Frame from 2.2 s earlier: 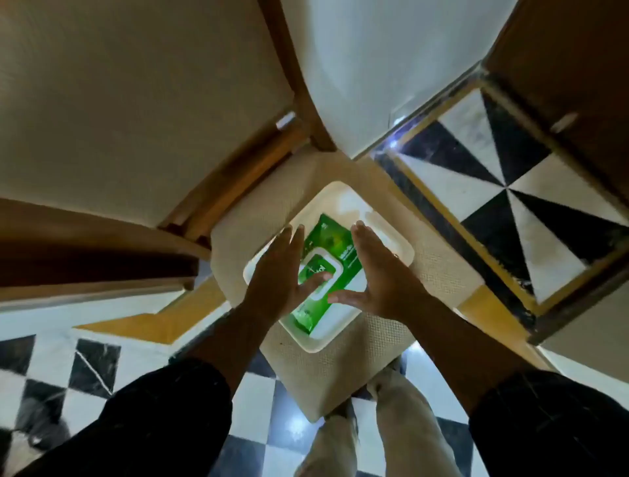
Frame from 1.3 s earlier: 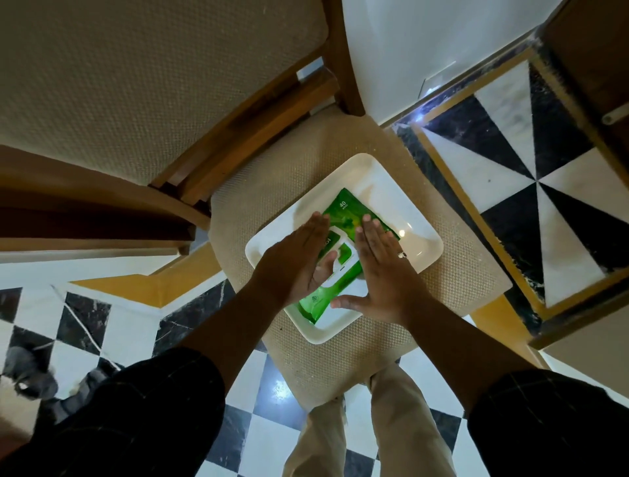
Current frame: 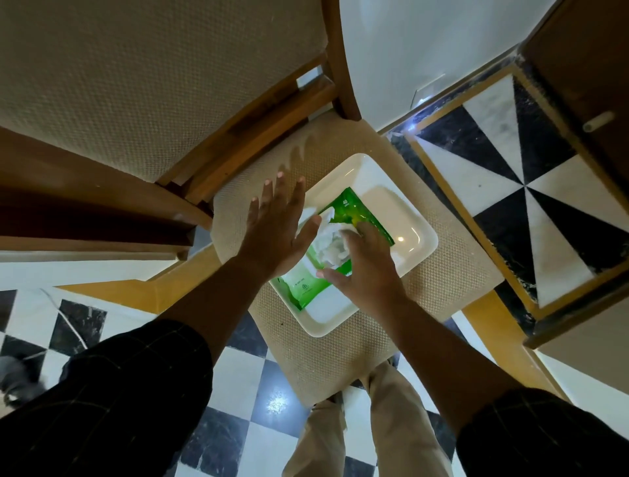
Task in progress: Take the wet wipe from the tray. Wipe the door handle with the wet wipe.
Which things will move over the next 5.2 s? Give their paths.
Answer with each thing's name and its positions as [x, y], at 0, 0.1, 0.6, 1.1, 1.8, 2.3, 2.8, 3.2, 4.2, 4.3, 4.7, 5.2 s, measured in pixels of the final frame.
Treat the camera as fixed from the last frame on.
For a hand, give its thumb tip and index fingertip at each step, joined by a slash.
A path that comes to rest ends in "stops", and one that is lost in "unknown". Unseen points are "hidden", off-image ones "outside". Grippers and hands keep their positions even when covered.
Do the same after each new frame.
white wet wipe: [333, 246] [335, 245] [406, 204] [511, 259] hidden hidden hidden hidden hidden hidden hidden hidden
left hand: [316, 217]/[298, 180] [316, 218]/[299, 181] [337, 257]/[333, 217] [390, 261]/[371, 254] unknown
right hand: [322, 271]/[340, 237] [340, 260]/[345, 244] [423, 219]/[418, 221] [533, 275]/[499, 273] unknown

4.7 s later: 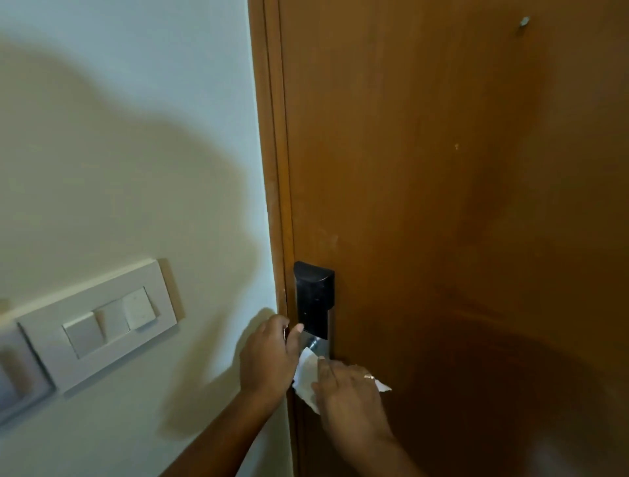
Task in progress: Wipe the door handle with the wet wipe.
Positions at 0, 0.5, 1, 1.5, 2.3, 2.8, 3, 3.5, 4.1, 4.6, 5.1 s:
white wet wipe: [309, 379] [350, 389] [357, 383] [325, 389] [314, 377] [353, 371] [307, 365] [299, 354] [302, 341] [307, 340] [346, 374]
left hand: [299, 323]/[291, 329] [364, 243]/[342, 182] stops
right hand: [318, 398]/[324, 369] [294, 341]/[307, 354] [289, 360]/[305, 364] [324, 381]/[342, 385] [311, 377]/[325, 371] [372, 395]/[357, 358] [326, 411]/[314, 378] [310, 380]/[286, 356] [305, 379]/[297, 365] [296, 370]/[286, 339] [373, 405]/[352, 371]

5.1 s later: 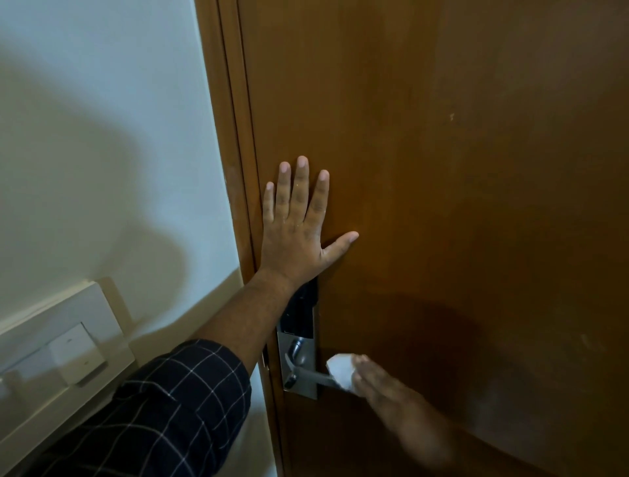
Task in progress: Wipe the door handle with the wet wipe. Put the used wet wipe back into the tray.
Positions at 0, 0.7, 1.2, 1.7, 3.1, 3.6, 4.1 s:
white wet wipe: [342, 371] [357, 368] [331, 378] [331, 445] hidden hidden hidden
left hand: [352, 225]/[319, 168] [352, 228]/[319, 169] [351, 230]/[320, 170] [337, 281]/[324, 244] unknown
right hand: [375, 397]/[349, 367] [368, 386]/[369, 341] [279, 374]/[294, 346] [338, 427]/[320, 417] unknown

